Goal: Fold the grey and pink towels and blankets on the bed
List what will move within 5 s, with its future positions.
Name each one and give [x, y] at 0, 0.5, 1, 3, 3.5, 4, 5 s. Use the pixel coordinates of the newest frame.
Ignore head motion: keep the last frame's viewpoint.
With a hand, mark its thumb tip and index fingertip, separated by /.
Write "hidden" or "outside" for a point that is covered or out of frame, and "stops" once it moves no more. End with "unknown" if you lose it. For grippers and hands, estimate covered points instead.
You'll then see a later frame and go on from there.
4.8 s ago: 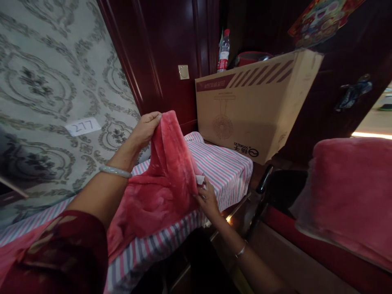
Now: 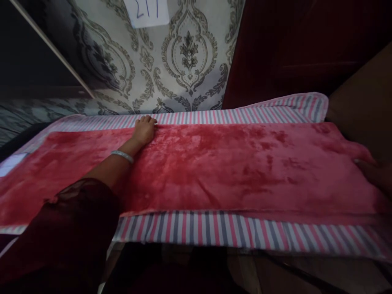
pink plush blanket: [184, 167] [166, 166] [165, 171] [144, 172] [163, 162] [153, 164] [187, 148]
left hand: [156, 128]/[156, 127] [164, 197]/[173, 195] [162, 214]/[170, 202] [125, 212]/[136, 205] [142, 202]/[156, 189] [147, 201]/[158, 194] [227, 150]/[227, 137]

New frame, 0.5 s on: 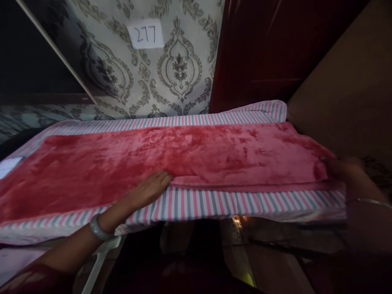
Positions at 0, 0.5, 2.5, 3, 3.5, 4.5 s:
pink plush blanket: [165, 159] [165, 162] [147, 165] [163, 156] [156, 156] [182, 146]
left hand: [165, 184]/[173, 183] [164, 197]/[170, 188] [132, 199]/[140, 194] [145, 192]/[157, 180] [150, 188]/[159, 183] [215, 146]/[215, 135]

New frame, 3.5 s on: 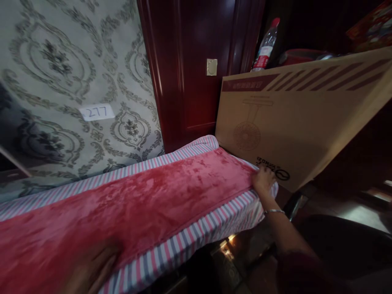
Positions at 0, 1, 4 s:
pink plush blanket: [116, 214] [147, 194] [141, 220]
left hand: [112, 259]/[124, 246] [177, 183]/[175, 173] outside
right hand: [254, 173]/[256, 167] [217, 157]/[217, 153] unknown

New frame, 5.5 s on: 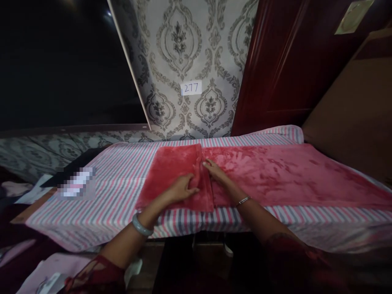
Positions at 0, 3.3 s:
pink plush blanket: [245, 173] [211, 169]
right hand: [202, 163]/[202, 160] [171, 147]/[171, 144]

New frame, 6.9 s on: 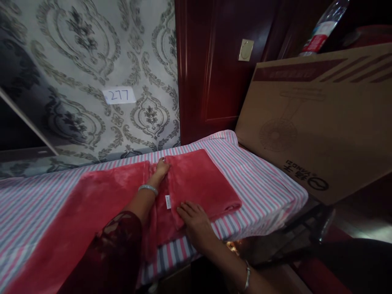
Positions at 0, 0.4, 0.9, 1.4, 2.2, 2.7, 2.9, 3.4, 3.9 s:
pink plush blanket: [160, 204] [159, 203] [152, 197] [148, 189] [157, 208] [153, 201] [154, 201] [136, 203] [99, 231]
right hand: [187, 220]/[175, 208] [183, 224]/[177, 211] [201, 176]/[200, 165] [198, 159]/[197, 155] [200, 164]/[201, 156] [215, 176]/[217, 174] [214, 178]/[212, 179] [174, 155]/[171, 150] [69, 235]/[63, 218]

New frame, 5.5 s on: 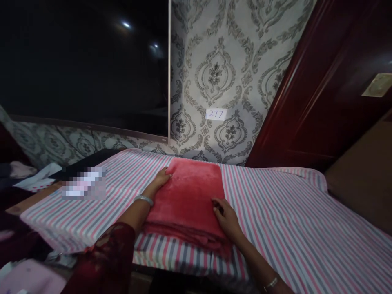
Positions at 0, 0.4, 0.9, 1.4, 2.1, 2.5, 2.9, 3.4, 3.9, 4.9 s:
pink plush blanket: [189, 200] [188, 199] [189, 214] [160, 229] [211, 190] [214, 206] [205, 205] stops
left hand: [172, 175]/[167, 167] [174, 183]/[171, 186] [182, 179]/[179, 167] [166, 186]/[176, 163] [177, 200]/[184, 194] [185, 202]/[187, 193] [199, 195]/[193, 179] [198, 194]/[191, 179] [214, 253]/[225, 226] [188, 232]/[189, 211]
right hand: [215, 208]/[211, 200] [214, 215]/[212, 205] [198, 169]/[177, 150] [190, 163]/[186, 163] [248, 212]/[233, 197] [248, 210]/[242, 195] [218, 194]/[222, 182] [219, 195]/[222, 183] [201, 192]/[196, 181] [175, 191]/[170, 180]

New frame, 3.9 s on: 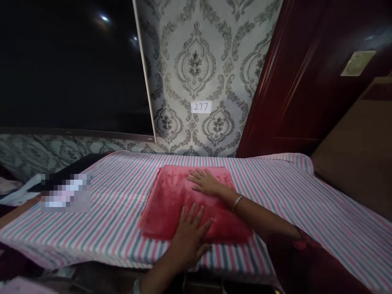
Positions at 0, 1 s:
left hand: [206, 248]/[214, 220] [179, 231]/[179, 209]
right hand: [191, 189]/[186, 178] [163, 192]/[158, 180]

